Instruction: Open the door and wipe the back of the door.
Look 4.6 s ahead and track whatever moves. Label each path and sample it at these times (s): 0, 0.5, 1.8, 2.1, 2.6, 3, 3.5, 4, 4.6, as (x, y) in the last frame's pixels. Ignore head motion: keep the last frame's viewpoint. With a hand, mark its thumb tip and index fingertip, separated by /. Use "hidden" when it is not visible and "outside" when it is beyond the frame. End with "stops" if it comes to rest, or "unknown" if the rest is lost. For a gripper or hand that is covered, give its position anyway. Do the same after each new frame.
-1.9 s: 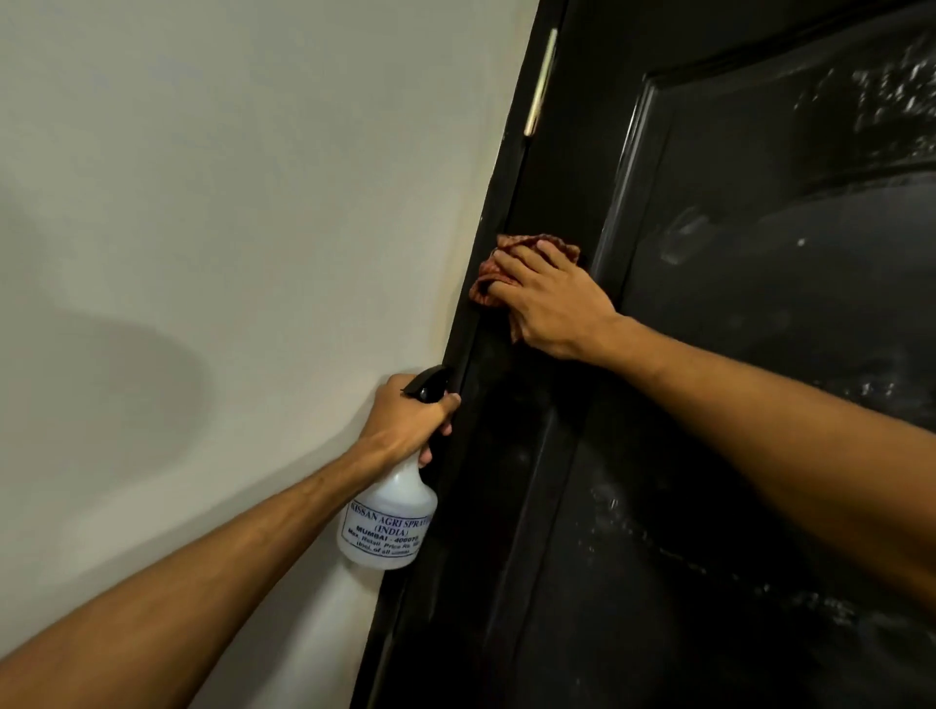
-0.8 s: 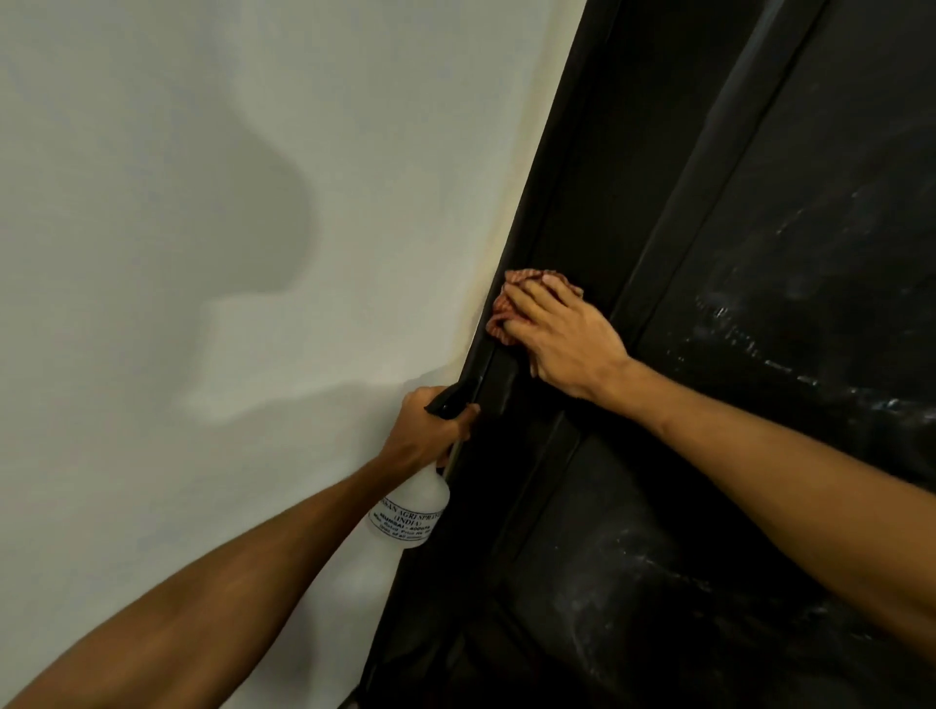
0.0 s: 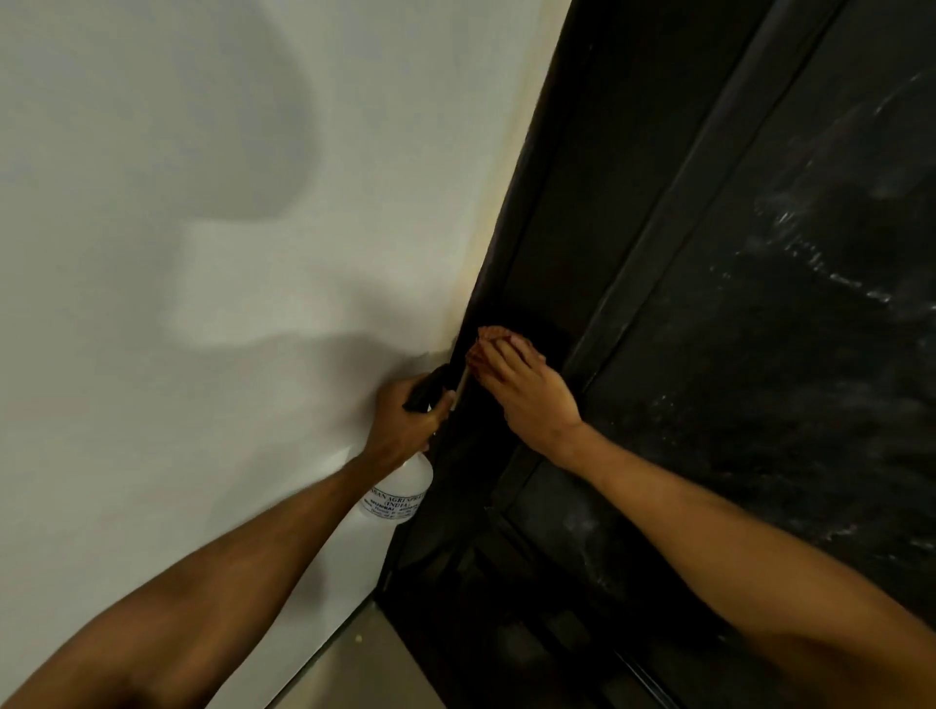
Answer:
white spray bottle with black trigger: (401, 475) (397, 501) (714, 100) outside outside outside outside outside outside
red checkered cloth: (497, 349) (473, 424) outside outside outside hidden hidden hidden hidden
left hand: (452, 395)/(452, 387) (447, 423)/(454, 404) outside outside outside outside unknown
right hand: (502, 394)/(476, 348) (487, 465)/(457, 426) outside outside outside outside unknown

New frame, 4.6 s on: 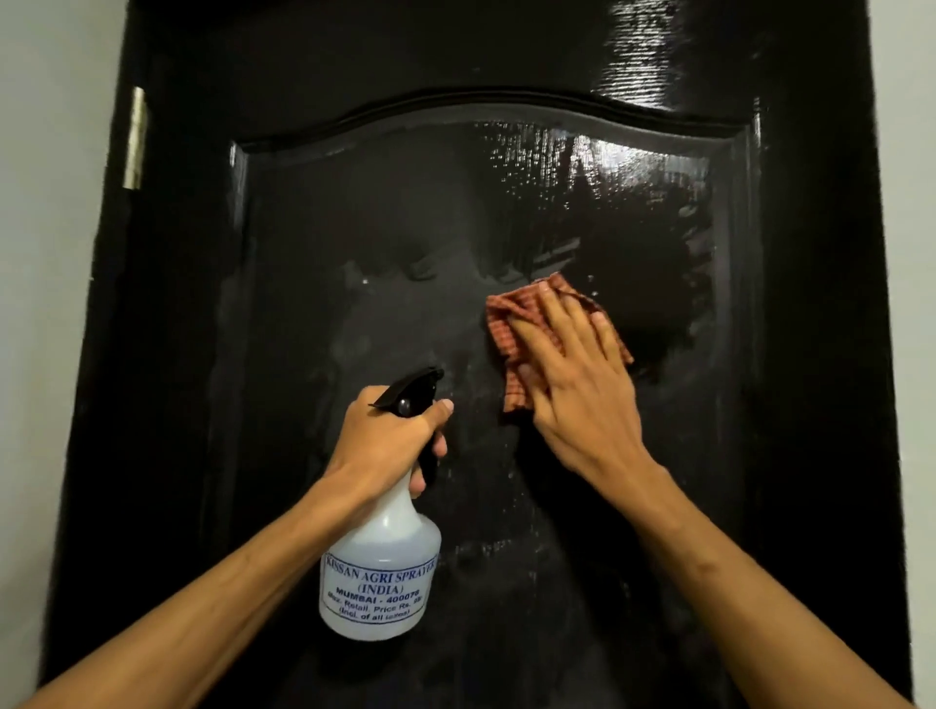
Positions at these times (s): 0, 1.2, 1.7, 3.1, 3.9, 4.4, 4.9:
white spray bottle with black trigger: (385, 544) (208, 586) (256, 646) outside outside outside outside
red checkered cloth: (544, 327) (384, 403) (444, 449) (548, 530) (281, 565) outside outside
left hand: (446, 400)/(438, 429) (275, 427)/(274, 449) (324, 482)/(320, 505) (423, 601)/(415, 635) (209, 638)/(205, 658) outside outside
right hand: (528, 363)/(518, 312) (368, 452)/(351, 391) (439, 484)/(422, 430) (525, 563)/(527, 501) (281, 639)/(245, 566) outside outside

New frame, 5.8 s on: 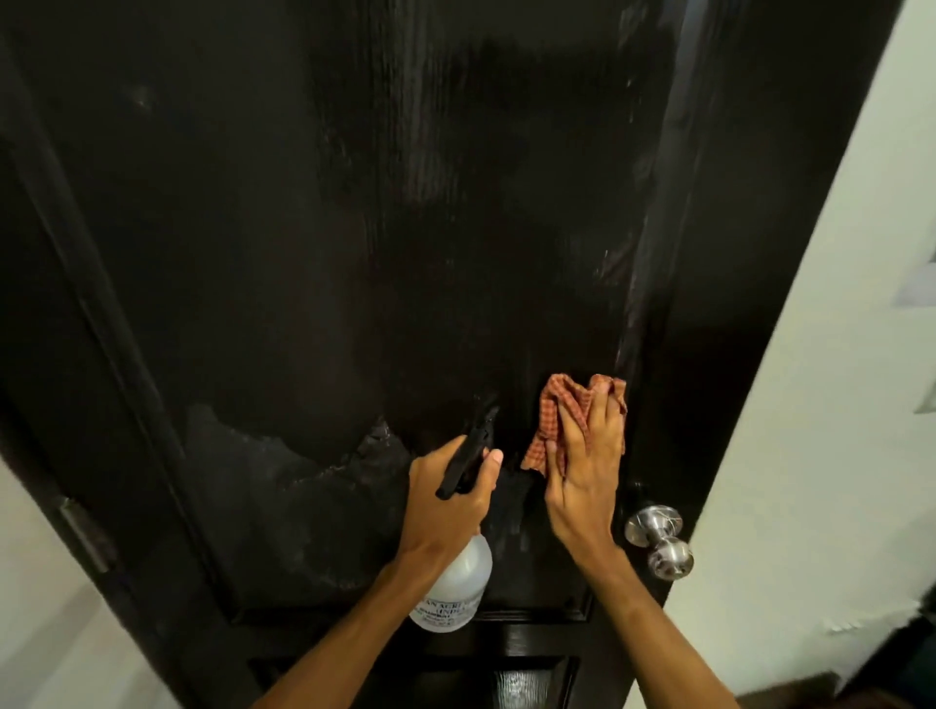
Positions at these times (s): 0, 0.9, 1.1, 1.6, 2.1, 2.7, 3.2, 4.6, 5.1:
white spray bottle with black trigger: (455, 567) (263, 631) (217, 639) outside outside (308, 687) (396, 678) outside outside
red checkered cloth: (573, 415) (323, 409) (254, 419) (250, 572) (305, 576) (492, 492) (504, 496) (538, 581) (487, 587)
left hand: (492, 448)/(485, 473) (271, 508)/(271, 518) (228, 518)/(225, 523) (176, 578)/(172, 583) (212, 590)/(209, 595) (339, 569)/(341, 577) (430, 567)/(431, 575) (478, 612)/(474, 621) (419, 628)/(418, 624)
right hand: (553, 433)/(573, 384) (351, 451)/(293, 400) (282, 461)/(214, 417) (291, 590)/(225, 588) (332, 588)/(279, 580) (492, 498)/(505, 473) (496, 506)/(509, 479) (541, 573)/(580, 570) (486, 584)/(519, 564)

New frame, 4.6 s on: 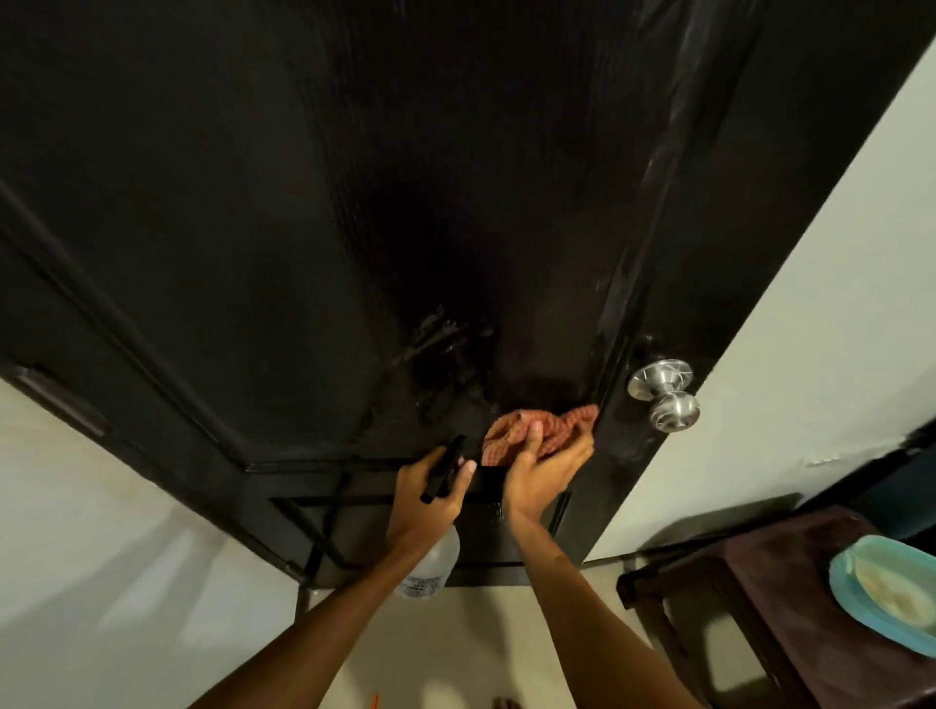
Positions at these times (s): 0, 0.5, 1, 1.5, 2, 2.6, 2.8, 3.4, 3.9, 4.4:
white spray bottle with black trigger: (431, 553) (377, 568) (346, 584) (286, 591) (226, 599) (222, 588) (254, 563) (337, 537) (387, 550) (449, 533)
red checkered cloth: (534, 431) (483, 437) (425, 387) (323, 419) (276, 450) (298, 438) (265, 372) (419, 384) (472, 441) (550, 447)
dark wooden door with silver knob: (424, 285) (424, 285) (424, 285) (424, 285) (424, 285) (424, 285) (424, 285) (424, 285) (396, 286) (404, 287)
left hand: (471, 460)/(469, 468) (414, 475)/(413, 472) (369, 484)/(367, 471) (296, 496)/(288, 485) (225, 507)/(228, 502) (230, 491)/(224, 486) (256, 466)/(258, 471) (343, 438)/(344, 444) (399, 453)/(399, 456) (476, 445)/(478, 447)
right hand: (537, 424)/(578, 420) (481, 435)/(516, 416) (431, 422)/(422, 387) (344, 425)/(330, 416) (289, 478)/(263, 465) (306, 455)/(290, 445) (308, 398)/(264, 367) (461, 416)/(410, 377) (506, 473)/(454, 430) (545, 466)/(579, 433)

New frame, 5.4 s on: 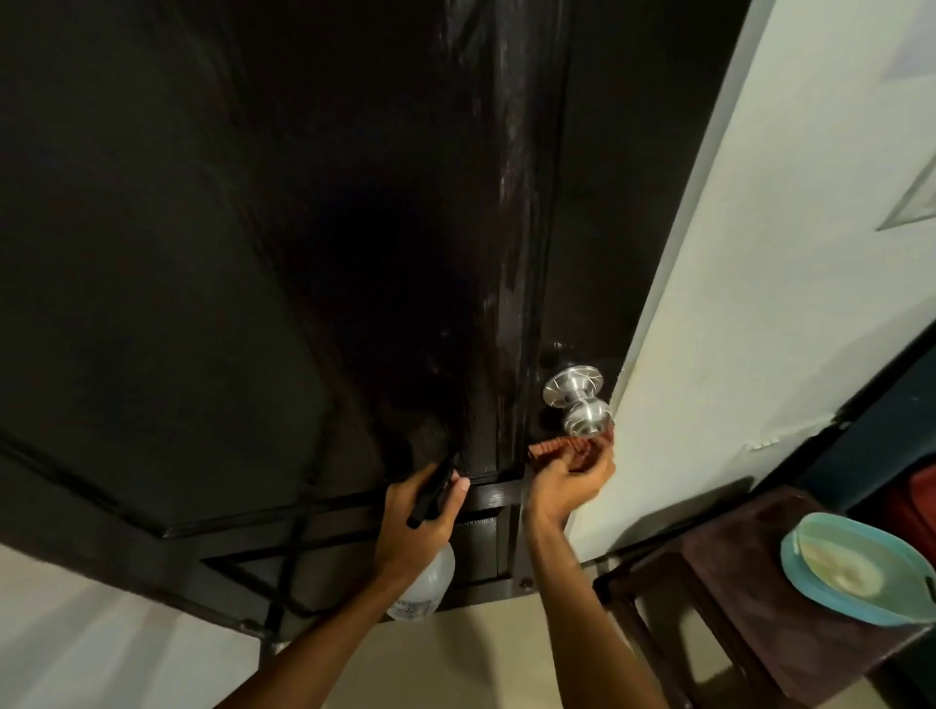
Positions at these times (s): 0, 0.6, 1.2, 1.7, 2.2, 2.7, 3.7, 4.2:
white spray bottle with black trigger: (424, 573) (445, 570) (441, 568) (445, 521) (428, 497) (420, 477) (397, 364) (396, 309)
red checkered cloth: (570, 446) (531, 463) (517, 412) (520, 372) (521, 356) (487, 308) (496, 121) outside
left hand: (464, 480)/(463, 485) (485, 478)/(481, 473) (473, 464)/(469, 475) (482, 417)/(484, 422) (469, 383)/(468, 403) (464, 349)/(464, 367) (444, 190)/(453, 212) (456, 83)/(462, 125)
right hand: (566, 456)/(591, 435) (536, 464)/(563, 445) (517, 425)/(522, 403) (511, 395)/(522, 364) (509, 382)/(519, 339) (477, 341)/(480, 305) (474, 185)/(489, 107) (502, 80)/outside

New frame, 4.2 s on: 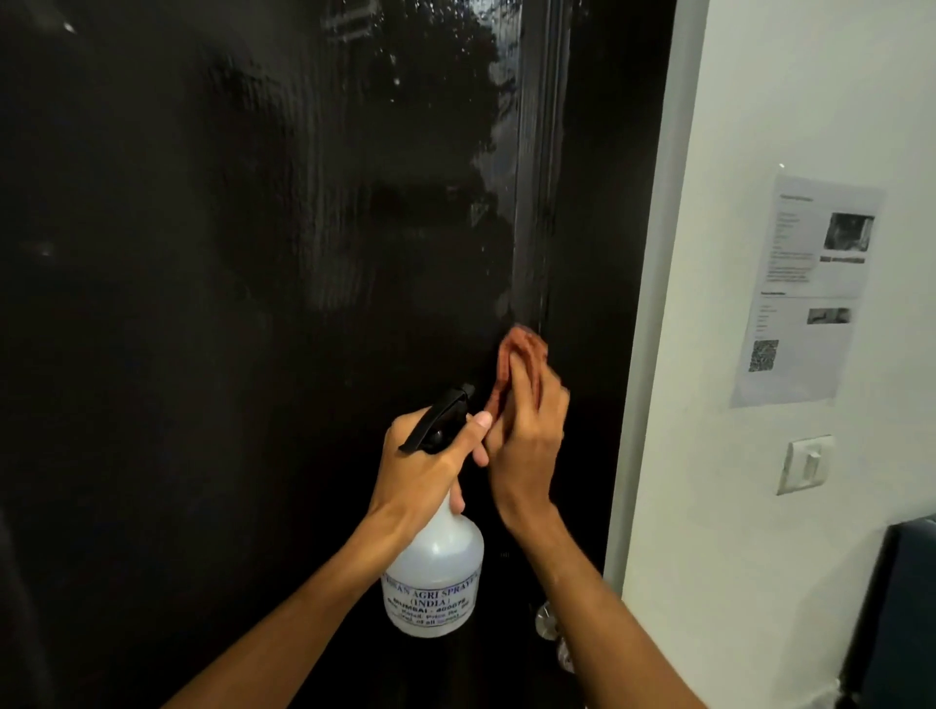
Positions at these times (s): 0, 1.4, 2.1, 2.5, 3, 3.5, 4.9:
white spray bottle with black trigger: (434, 547) (405, 343) (396, 168) (330, 127) (29, 58) outside outside
red checkered cloth: (519, 361) (527, 107) outside outside outside outside (13, 472)
left hand: (482, 415)/(482, 432) (469, 182)/(462, 229) outside/(443, 46) outside outside outside outside
right hand: (500, 399)/(518, 352) (515, 150)/(545, 82) outside outside outside outside outside

